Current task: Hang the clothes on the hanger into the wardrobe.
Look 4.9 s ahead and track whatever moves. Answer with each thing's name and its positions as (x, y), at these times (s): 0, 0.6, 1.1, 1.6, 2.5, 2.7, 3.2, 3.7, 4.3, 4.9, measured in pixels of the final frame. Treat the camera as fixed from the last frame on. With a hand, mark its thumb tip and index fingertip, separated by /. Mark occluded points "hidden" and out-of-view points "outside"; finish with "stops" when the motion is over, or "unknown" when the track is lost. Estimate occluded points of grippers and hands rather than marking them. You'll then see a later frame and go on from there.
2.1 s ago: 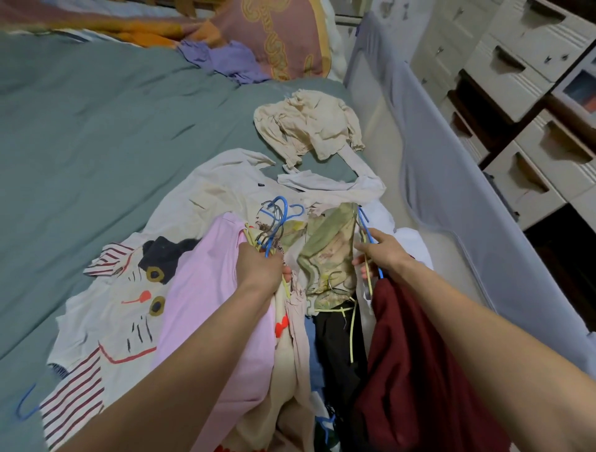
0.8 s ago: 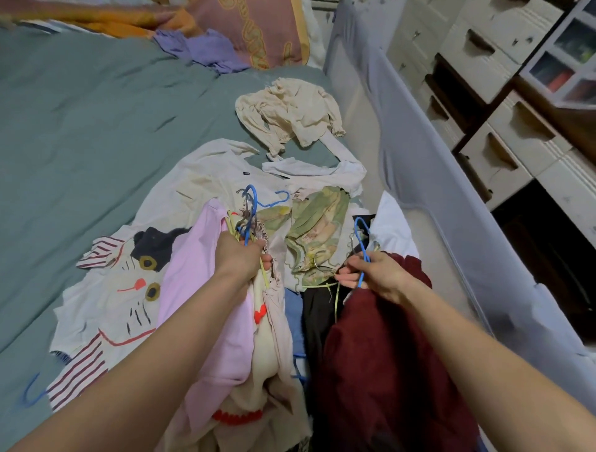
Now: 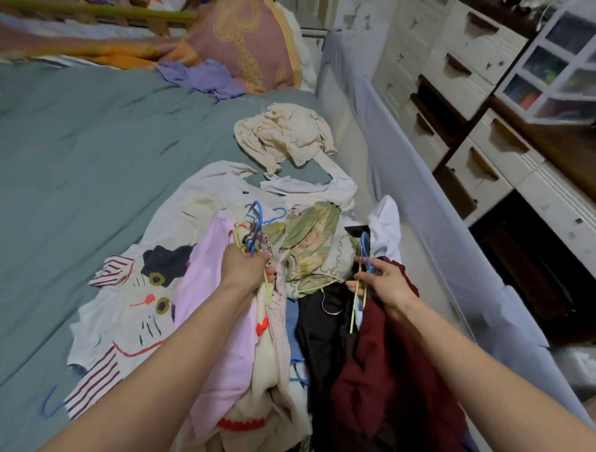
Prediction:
bunch of pink and cream clothes on hangers: (242, 349) outside hidden hidden hidden hidden hidden hidden hidden hidden
bunch of black, maroon and white clothes on hangers: (372, 359) (470, 429) hidden hidden hidden hidden hidden hidden hidden hidden
left hand: (261, 257)/(259, 252) (403, 298)/(356, 278) unknown
right hand: (358, 279)/(354, 264) (531, 263)/(506, 265) unknown

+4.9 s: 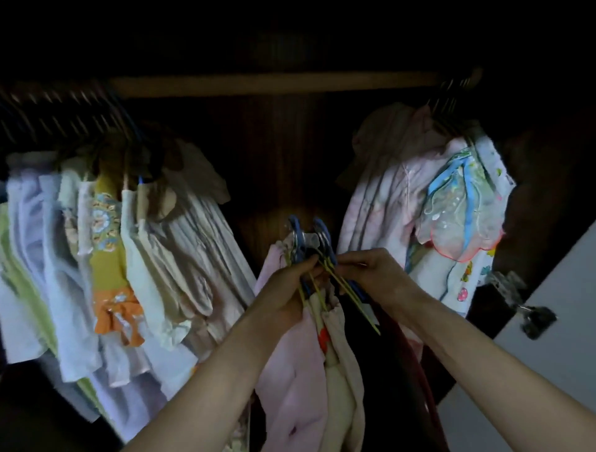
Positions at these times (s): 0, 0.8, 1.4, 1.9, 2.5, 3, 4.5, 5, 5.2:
bunch of pink and cream clothes on hangers: (309, 368) (313, 314) (290, 278) (295, 260) (294, 283) (282, 272) (304, 248) (302, 242) (311, 254)
bunch of black, maroon and white clothes on hangers: (386, 373) (362, 336) (355, 265) (358, 242) (376, 223) stops
left hand: (318, 259)/(324, 247) (324, 221)/(330, 220) (314, 203)/(314, 204) (319, 183)/(316, 184) (296, 191)/(305, 204) (297, 163)/(304, 172) (299, 153)/(306, 150) (298, 217)/(296, 221) (263, 282)/(274, 287)
right hand: (337, 269)/(325, 258) (341, 281)/(360, 273) (375, 198)/(382, 202) (380, 159)/(385, 154) (287, 246)/(307, 237) (299, 219)/(307, 197) (306, 172)/(317, 154) (327, 239)/(322, 220) (363, 295)/(351, 276)

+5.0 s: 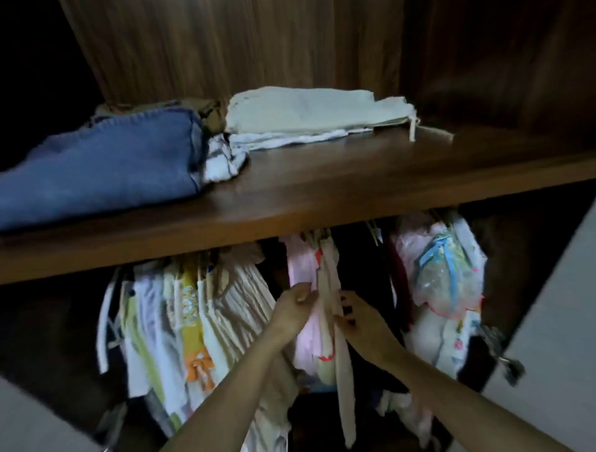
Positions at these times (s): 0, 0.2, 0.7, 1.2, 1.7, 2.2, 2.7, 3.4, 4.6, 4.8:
bunch of pink and cream clothes on hangers: (319, 312) (324, 323) (324, 323) hidden hidden hidden hidden hidden hidden hidden
left hand: (314, 296)/(314, 295) (291, 358)/(298, 359) unknown
right hand: (334, 315)/(331, 298) (347, 371)/(344, 354) outside unknown

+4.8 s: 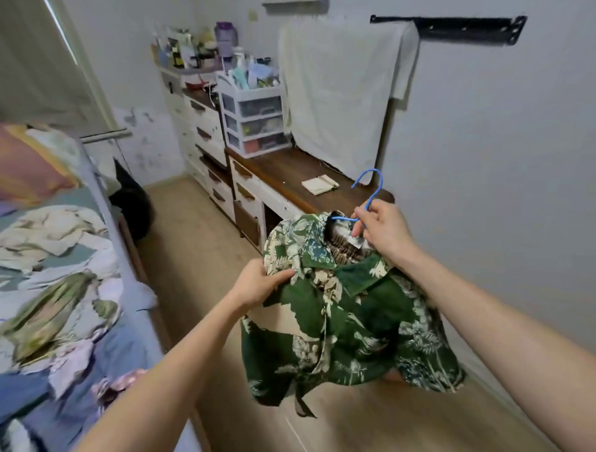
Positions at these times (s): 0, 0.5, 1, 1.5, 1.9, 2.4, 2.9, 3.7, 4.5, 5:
green leaf-print shirt on blue hanger: (340, 308) (245, 229) (95, 223) (74, 275) (39, 235) (43, 221) (47, 249) outside outside outside
left hand: (294, 272)/(283, 286) (212, 215)/(208, 220) (15, 211)/(8, 220) outside outside outside (20, 312)/(18, 320) outside outside outside
right hand: (357, 210)/(355, 219) (236, 181)/(235, 188) (54, 170)/(49, 177) outside outside outside outside outside outside outside

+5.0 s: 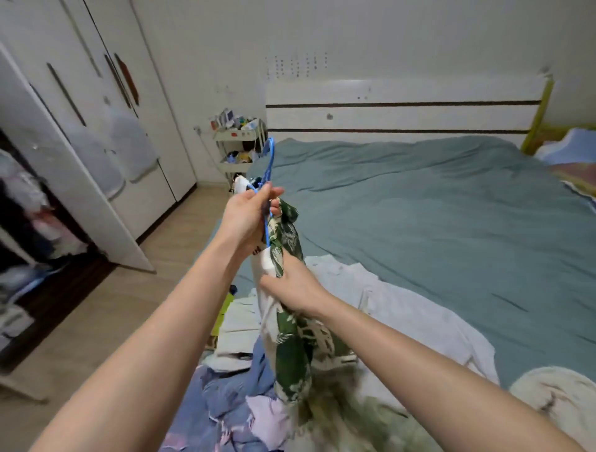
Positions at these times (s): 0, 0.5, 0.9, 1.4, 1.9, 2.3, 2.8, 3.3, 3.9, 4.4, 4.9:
green leaf-print shirt on blue hanger: (291, 326) (225, 362) (231, 309) (272, 298) (267, 297) (256, 298) (210, 343) (191, 353) (160, 381) (144, 400) (263, 438)
cat-print T-shirt on blue hanger: (270, 317) (201, 367) (208, 351) (246, 339) (247, 341) (236, 340) (217, 357) (205, 363) (190, 351) (141, 376) (224, 409)
white lace-trimmed top with blue garment on hanger: (326, 275) (326, 275) (326, 275) (305, 296) (307, 298) (307, 290) (287, 304) (222, 323) (186, 305) (155, 312) (282, 391)
left hand: (270, 187)/(283, 194) (228, 246)/(228, 250) (217, 239)/(222, 241) (253, 256)/(253, 255) (251, 257)/(252, 258) (242, 240)/(241, 241) (216, 246)/(219, 251) (178, 250)/(179, 249) (133, 229)/(134, 230) (152, 250)/(146, 254) (290, 315)/(289, 320)
right hand: (264, 277)/(262, 256) (206, 317)/(213, 301) (293, 265)/(289, 266) (295, 263)/(292, 261) (289, 256)/(286, 253) (310, 228)/(305, 231) (269, 236)/(268, 242) (183, 253)/(184, 255) (136, 318)/(142, 293) (126, 341)/(134, 328) (376, 360)/(370, 362)

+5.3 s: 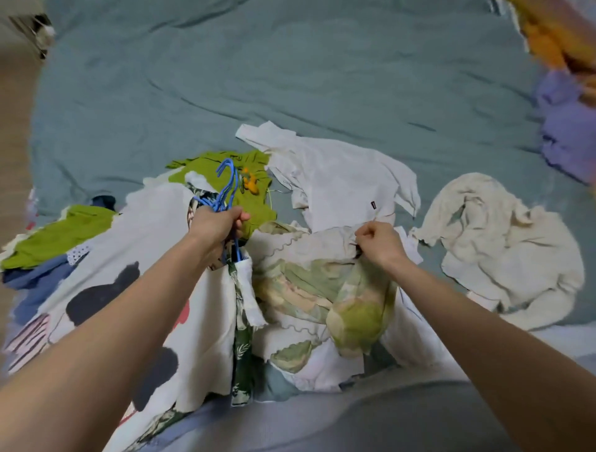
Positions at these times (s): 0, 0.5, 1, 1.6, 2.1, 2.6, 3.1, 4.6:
green leaf-print shirt on blue hanger: (242, 345) (223, 370) (247, 374) (153, 416) (140, 423) (146, 415) (162, 345) (187, 269)
cat-print T-shirt on blue hanger: (163, 336) (138, 345) (160, 339) (55, 396) (56, 389) (66, 384) (91, 343) (110, 271)
white lace-trimmed top with blue garment on hanger: (247, 289) (211, 308) (250, 310) (151, 325) (144, 327) (153, 330) (159, 271) (195, 238)
beige and olive floral dress on hanger: (317, 284) (323, 281) (334, 282) (352, 286) (349, 273) (350, 271) (402, 206) (314, 248)
left hand: (240, 208)/(244, 215) (187, 223)/(195, 233) (250, 223)/(239, 235) (108, 262)/(116, 281) (105, 274)/(107, 287) (129, 241)/(128, 249) (124, 182)/(125, 186) (173, 165)/(175, 168)
right hand: (363, 237)/(355, 238) (263, 295)/(252, 267) (421, 272)/(414, 269) (244, 289)/(243, 283) (243, 304)/(240, 291) (263, 237)/(268, 233) (344, 143)/(341, 136) (261, 136)/(252, 151)

